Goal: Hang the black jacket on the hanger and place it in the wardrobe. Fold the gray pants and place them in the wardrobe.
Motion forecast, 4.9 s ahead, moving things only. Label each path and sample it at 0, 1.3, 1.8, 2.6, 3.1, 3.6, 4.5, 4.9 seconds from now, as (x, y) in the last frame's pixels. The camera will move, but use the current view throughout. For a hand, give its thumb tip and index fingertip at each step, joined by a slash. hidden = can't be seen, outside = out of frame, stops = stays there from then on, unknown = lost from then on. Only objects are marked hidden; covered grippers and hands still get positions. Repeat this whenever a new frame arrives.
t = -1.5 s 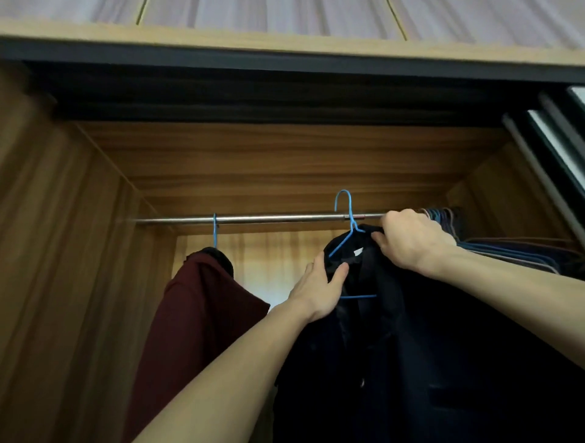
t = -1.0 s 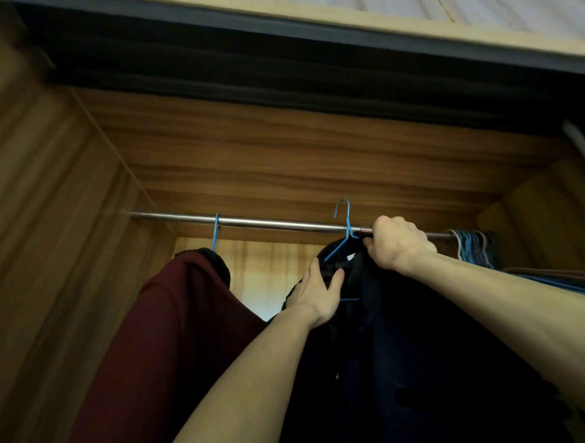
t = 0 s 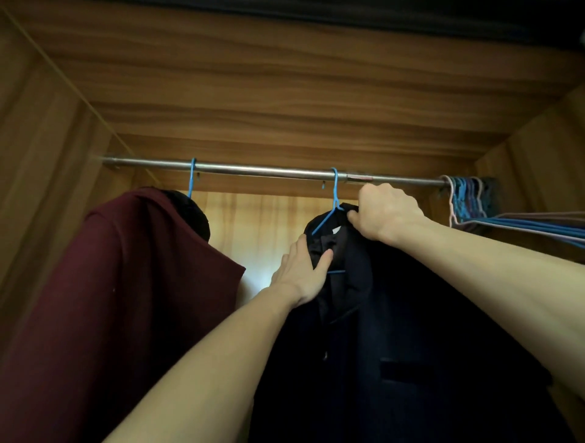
black jacket: (375, 333) outside outside hidden hidden hidden hidden hidden
blue wire hanger: (335, 205) (254, 240) hidden hidden hidden hidden hidden hidden

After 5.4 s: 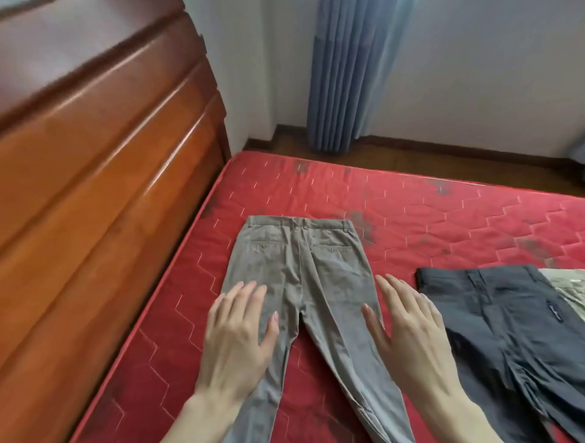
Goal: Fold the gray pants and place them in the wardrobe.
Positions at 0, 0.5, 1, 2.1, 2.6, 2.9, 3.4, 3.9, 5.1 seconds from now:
gray pants: (303, 297) (303, 297) (302, 304) (298, 382) (298, 375) (297, 374) (297, 383) outside hidden
left hand: (274, 316)/(263, 291) (283, 298)/(272, 280) (279, 317)/(268, 302) (272, 391)/(266, 396) (257, 309)/(253, 295) (251, 299)/(243, 282) (240, 309)/(240, 306) (189, 407)/(227, 389) unknown
right hand: (366, 305)/(379, 281) (323, 304)/(334, 287) (328, 323)/(326, 321) (329, 389)/(337, 394) (323, 303)/(328, 284) (329, 295)/(333, 277) (353, 311)/(358, 311) outside unknown

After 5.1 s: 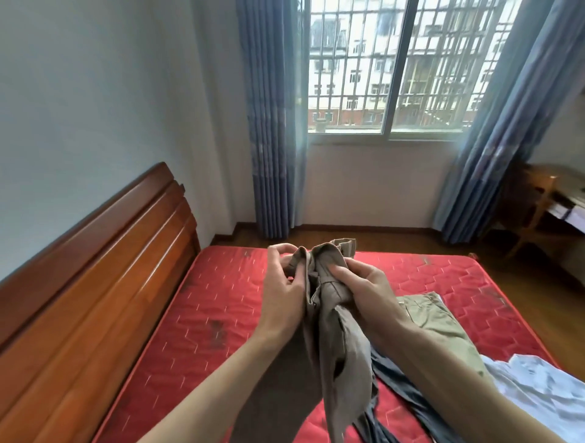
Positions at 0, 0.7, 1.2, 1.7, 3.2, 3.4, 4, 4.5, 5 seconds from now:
gray pants: (315, 352) (338, 316) (310, 306) (320, 304) (323, 321) (328, 320) (321, 305) (335, 293) (316, 296)
left hand: (309, 254)/(300, 249) (313, 247)/(329, 240) (306, 220)/(328, 207) (286, 216)/(303, 208) (274, 290)/(265, 245) (266, 300)/(278, 249) (291, 229)/(266, 249) (307, 229)/(310, 242) (317, 222)/(324, 230)
right hand: (329, 266)/(318, 270) (398, 264)/(393, 256) (340, 235)/(322, 241) (374, 223)/(376, 235) (395, 253)/(407, 208) (393, 248)/(411, 220) (384, 232)/(402, 232) (361, 218)/(364, 228) (317, 240)/(329, 241)

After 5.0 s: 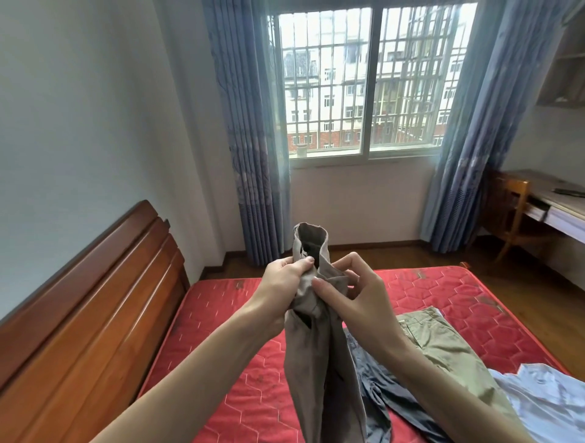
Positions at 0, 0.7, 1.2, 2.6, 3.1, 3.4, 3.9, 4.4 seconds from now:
gray pants: (320, 347) (322, 339) (331, 345) (294, 277) (295, 399) (298, 423) (300, 438) outside
left hand: (311, 258)/(319, 267) (297, 258)/(311, 253) (293, 262)/(287, 250) (265, 276)/(266, 272) outside outside outside outside
right hand: (314, 281)/(327, 281) (369, 260)/(388, 213) (339, 255)/(340, 242) (324, 281)/(312, 266) outside outside outside outside

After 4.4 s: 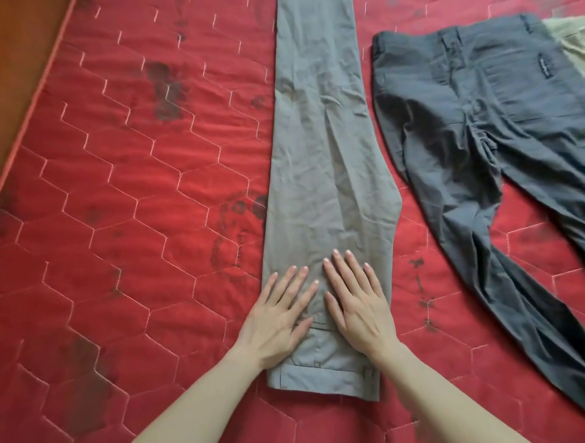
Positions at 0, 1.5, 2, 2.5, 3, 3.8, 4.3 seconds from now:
gray pants: (327, 206) (336, 239) (338, 239) (338, 230) (336, 234) (337, 239) (340, 262)
left hand: (309, 317)/(312, 280) (299, 377)/(315, 355) (291, 321)/(278, 341) (332, 355)/(335, 316) (338, 335)/(324, 286) (282, 327)/(303, 282) (294, 365)/(306, 328)
right hand: (330, 292)/(330, 260) (397, 366)/(378, 357) (390, 324)/(382, 324) (397, 306)/(394, 333) (344, 317)/(358, 279) (409, 312)/(376, 289) (417, 350)/(393, 316)

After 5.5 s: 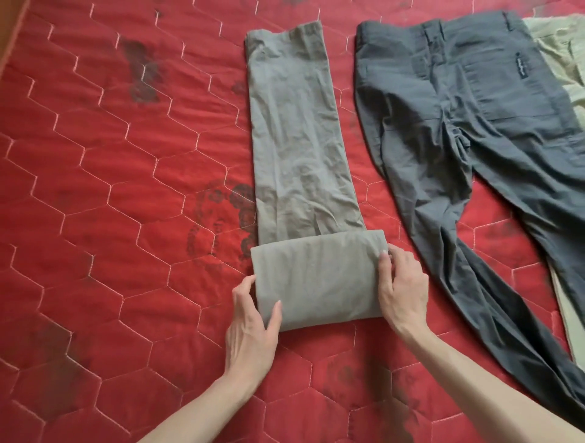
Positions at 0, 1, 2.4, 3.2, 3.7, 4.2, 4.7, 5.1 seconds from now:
gray pants: (311, 224) (308, 218) (306, 241) (298, 217) (297, 211) (300, 212) (296, 217) (293, 219)
left hand: (277, 306)/(257, 278) (309, 329)/(309, 268) (255, 317)/(288, 306) (235, 225)/(241, 232) (286, 251)/(282, 220) (270, 285)/(280, 239) (271, 282)/(285, 246) (251, 248)/(245, 236)
right hand: (386, 253)/(383, 256) (341, 269)/(345, 235) (375, 318)/(373, 294) (359, 188)/(353, 203) (323, 245)/(331, 215) (338, 287)/(327, 237) (356, 278)/(343, 243) (348, 228)/(371, 192)

